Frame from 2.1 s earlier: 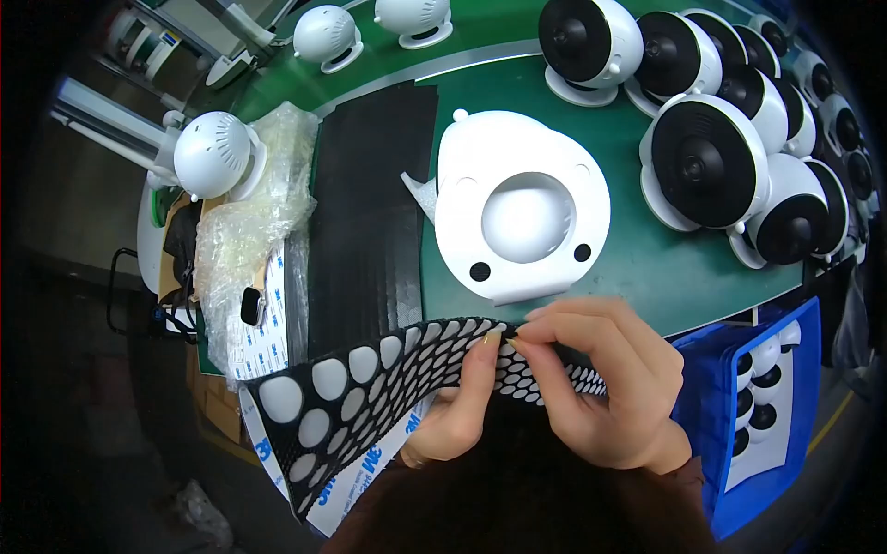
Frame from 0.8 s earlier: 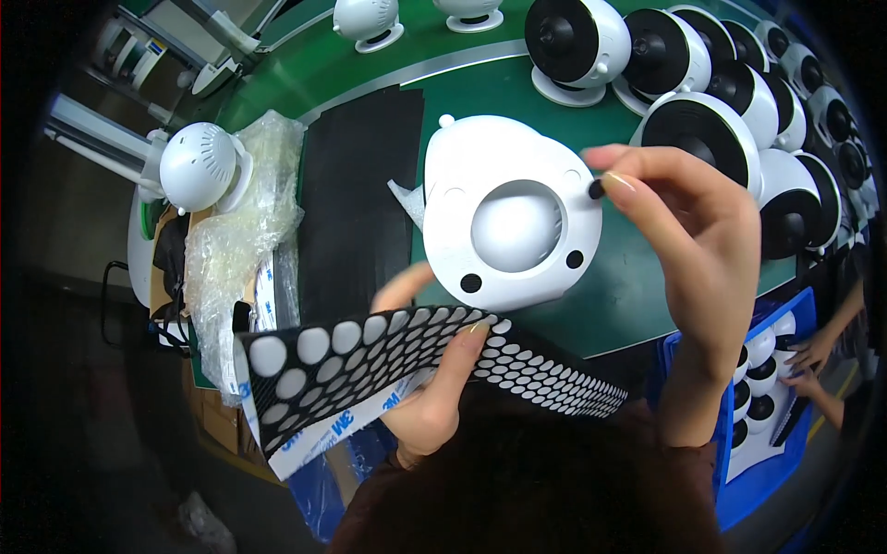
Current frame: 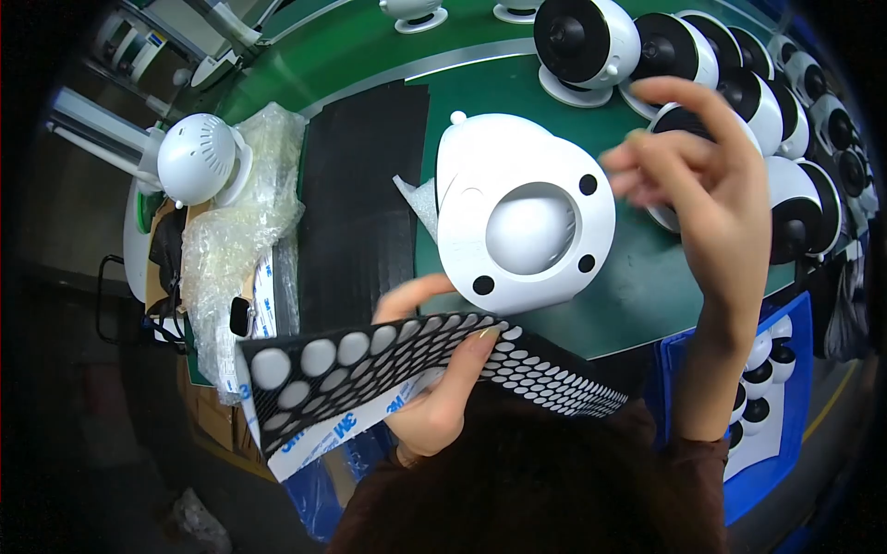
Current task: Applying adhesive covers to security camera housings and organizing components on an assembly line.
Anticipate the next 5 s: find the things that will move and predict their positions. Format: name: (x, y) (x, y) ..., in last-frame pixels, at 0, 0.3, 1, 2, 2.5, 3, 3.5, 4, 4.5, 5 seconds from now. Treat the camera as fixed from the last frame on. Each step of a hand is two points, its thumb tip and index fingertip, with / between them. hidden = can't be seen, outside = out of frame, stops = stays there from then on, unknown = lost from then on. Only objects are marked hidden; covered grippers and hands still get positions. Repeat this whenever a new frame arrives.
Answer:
black sheet of adhesive pads: (427, 349) (402, 358) (419, 377) (380, 288) (382, 285) (342, 340) (324, 347) (326, 356) (318, 370) (360, 358)
white round camera housing: (524, 213) (524, 213) (524, 213) (510, 209) (503, 212) (395, 33) (406, 4) outside stops
white round camera housing: hidden hidden (237, 79) (237, 79) (237, 79) (237, 79) (237, 79) (237, 79) (302, 30) (496, 207)
small black round pad: hidden hidden (518, 345) (487, 202) (475, 205) hidden hidden hidden hidden hidden
left hand: (483, 321)/(459, 283) (442, 351)/(395, 312) (497, 366)/(454, 329) (459, 316)/(430, 262) (454, 309)/(414, 260) (355, 338)/(339, 307) (367, 352)/(387, 337) (381, 359)/(395, 351) (379, 370)/(395, 357) (450, 369)/(394, 267)
right hand: (643, 141)/(628, 115) (537, 364)/(538, 336) (544, 355)/(551, 341) (524, 195)/(529, 181) (500, 149)/(488, 67) outside (448, 32)/(452, 35) (341, 78)/(332, 32) (299, 47)/(322, 1) (464, 119)/(505, 165)

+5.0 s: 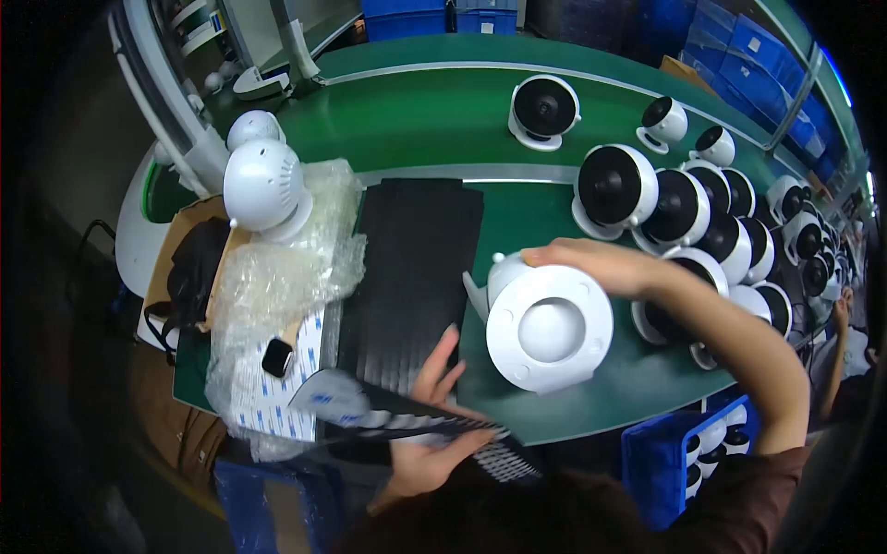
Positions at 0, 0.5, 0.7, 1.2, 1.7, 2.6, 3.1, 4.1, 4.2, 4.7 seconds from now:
black sheet of adhesive pads: (416, 420) (456, 399) (467, 400) (467, 380) (478, 383) (485, 432) (492, 466) (480, 406) (483, 402) (480, 395)
white round camera housing: (543, 319) (581, 314) (581, 314) (565, 325) (573, 328) (578, 330) (578, 330) (585, 324) (587, 323) (579, 325)
small black round pad: hidden hidden hidden hidden hidden hidden (563, 424) (571, 377) (565, 379) (556, 380)
left hand: (491, 434)/(456, 351) (492, 406)/(491, 379) (504, 405)/(503, 378) (491, 389)/(480, 367) (514, 397)/(496, 372) (529, 426)/(516, 409) (541, 433)/(541, 430) (528, 406)/(516, 381) stops
right hand: (529, 247)/(540, 282) (616, 391)/(629, 368) (612, 339)/(654, 279) (576, 307)/(589, 272) (589, 309)/(605, 284) (586, 425)/(593, 414) (580, 426)/(590, 419) (595, 377)/(599, 371) (590, 377)/(592, 371) (581, 378)/(585, 370)

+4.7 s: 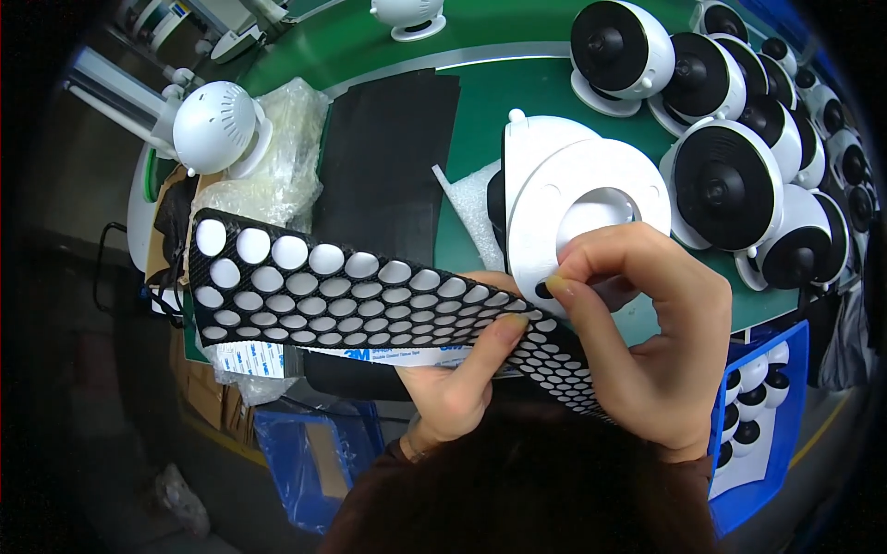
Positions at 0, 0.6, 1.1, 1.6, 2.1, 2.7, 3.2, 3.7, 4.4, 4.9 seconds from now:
black sheet of adhesive pads: (437, 310) (407, 373) (446, 385) (463, 400) (457, 419) (463, 396) (462, 358) (444, 379) (425, 387) (469, 411)
white round camera housing: (579, 208) (582, 220) (582, 220) (582, 220) (582, 220) (582, 220) (570, 221) (563, 224) (554, 217) (554, 217)
small black round pad: hidden hidden hidden (562, 352) (563, 356) (581, 355) (643, 280) (625, 286) (627, 257) (627, 257)
left hand: (518, 323)/(494, 284) (477, 352)/(448, 314) (528, 385)/(516, 347) (523, 368)/(535, 375) (528, 373)/(537, 374) (552, 366)/(527, 349) (523, 344)/(492, 289) (528, 345)/(505, 302) (504, 372)/(506, 354) (542, 372)/(537, 364)
right hand: (585, 287)/(589, 274) (605, 346)/(619, 317) (583, 376)/(598, 354) (586, 367)/(600, 356) (591, 365)/(604, 350) (605, 364)/(622, 354) (667, 282)/(669, 277) (646, 282)/(653, 278) (626, 358)/(637, 331) (601, 378)/(620, 365)

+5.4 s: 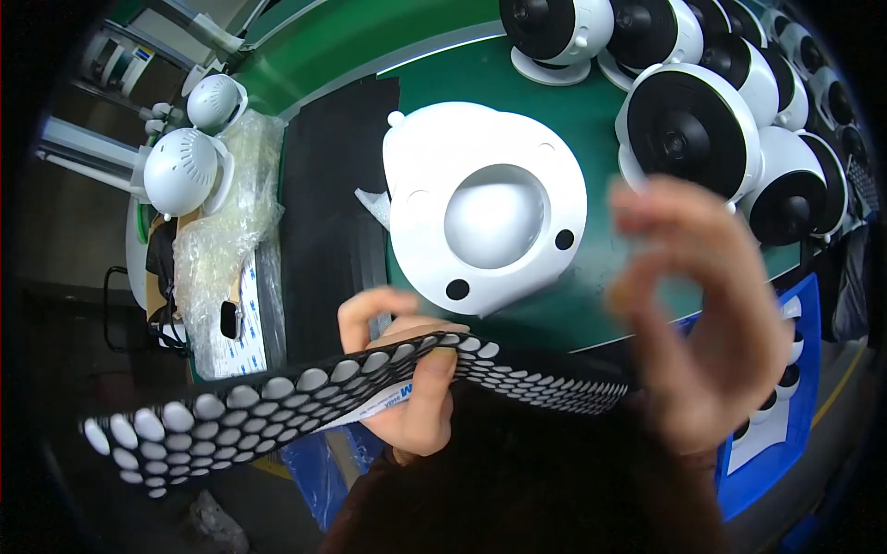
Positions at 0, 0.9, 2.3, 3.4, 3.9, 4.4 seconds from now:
black sheet of adhesive pads: (381, 377) (369, 357) (379, 372) (334, 318) (331, 319) (309, 329)
white round camera housing: (485, 206) (485, 206) (485, 206) (474, 200) (455, 205) (285, 20)
small black round pad: (564, 240) (564, 240) (564, 240) hidden (528, 244) hidden
small black round pad: (524, 293) (530, 164) (530, 164) (551, 170) hidden hidden
left hand: (440, 346)/(425, 312) (433, 348)/(420, 294) (431, 325)/(404, 315) (417, 323)/(421, 265) (387, 325)/(403, 299) (323, 325)/(338, 298)
right hand: (604, 284)/(611, 257) (611, 126)/(612, 84) (520, 351)/(518, 343) (468, 208)/(485, 194) (448, 184)/(387, 110) (286, 22)/(296, 12)

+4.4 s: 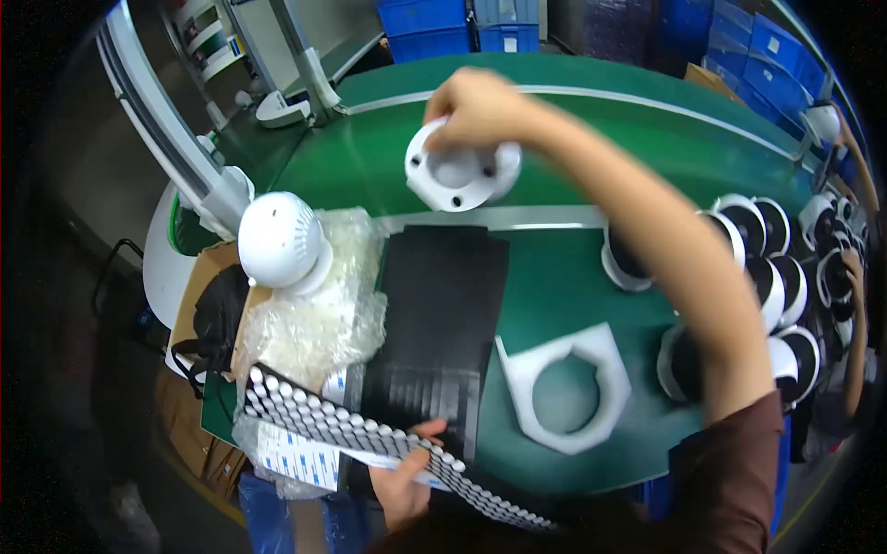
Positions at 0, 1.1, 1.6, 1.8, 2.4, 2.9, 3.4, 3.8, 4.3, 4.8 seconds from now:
black sheet of adhesive pads: (388, 440) (382, 449) (479, 453) (468, 452) (462, 470) (494, 477) (503, 497) (506, 493) (496, 483) (510, 463)
white round camera housing: (462, 163) (549, 189) (549, 189) (549, 189) (549, 189) (549, 189) (549, 189) (549, 189) hidden hidden
white round camera housing: hidden (546, 103) (601, 395) (589, 409) (597, 417) (597, 417) (597, 417) (597, 417) (597, 417) (596, 409)
small black round pad: hidden hidden hidden hidden hidden hidden (572, 489) (567, 485) (554, 478) (575, 455)
left hand: (409, 443)/(417, 419) (424, 455)/(439, 433) (537, 476)/(525, 403) (518, 468)/(504, 402) (501, 479)/(473, 450) (514, 504)/(486, 450) (553, 507)/(519, 472) (542, 491)/(539, 466) (521, 480)/(500, 447) (532, 485)/(482, 423)
right hand: (438, 145)/(444, 135) (546, 98)/(575, 65) (559, 293)/(604, 310) (604, 427)/(589, 333) (626, 442)/(636, 394) (568, 501)/(574, 487) (587, 488)/(595, 482) (581, 485)/(592, 479) (573, 482)/(580, 478) (592, 451)/(596, 445)

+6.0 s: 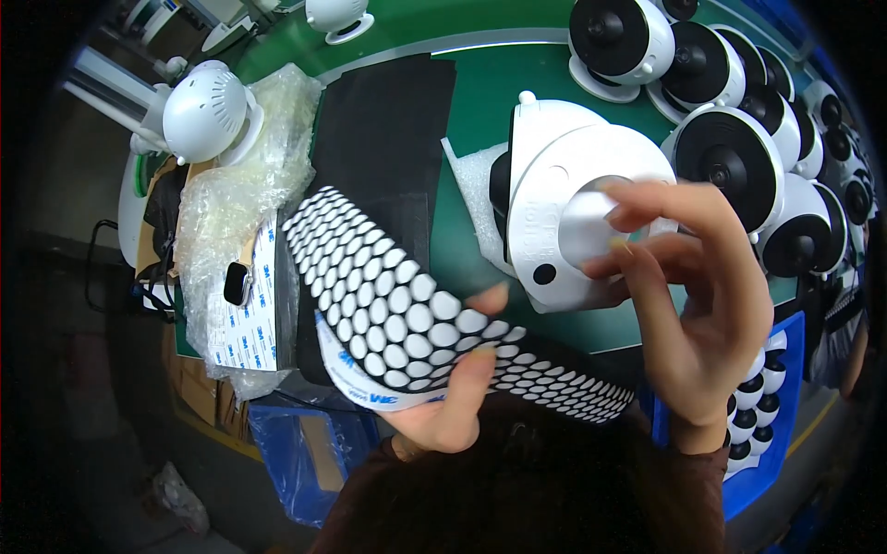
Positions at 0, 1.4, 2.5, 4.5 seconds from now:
black sheet of adhesive pads: (437, 332) (477, 347) (481, 327) (482, 323)
left hand: (455, 354)/(387, 279) (503, 350)/(506, 326) (522, 342)/(516, 294) (515, 327)/(481, 284)
right hand: (617, 256)/(619, 215) (613, 347)/(630, 336) (654, 278)/(658, 265) (668, 185)/(668, 180)

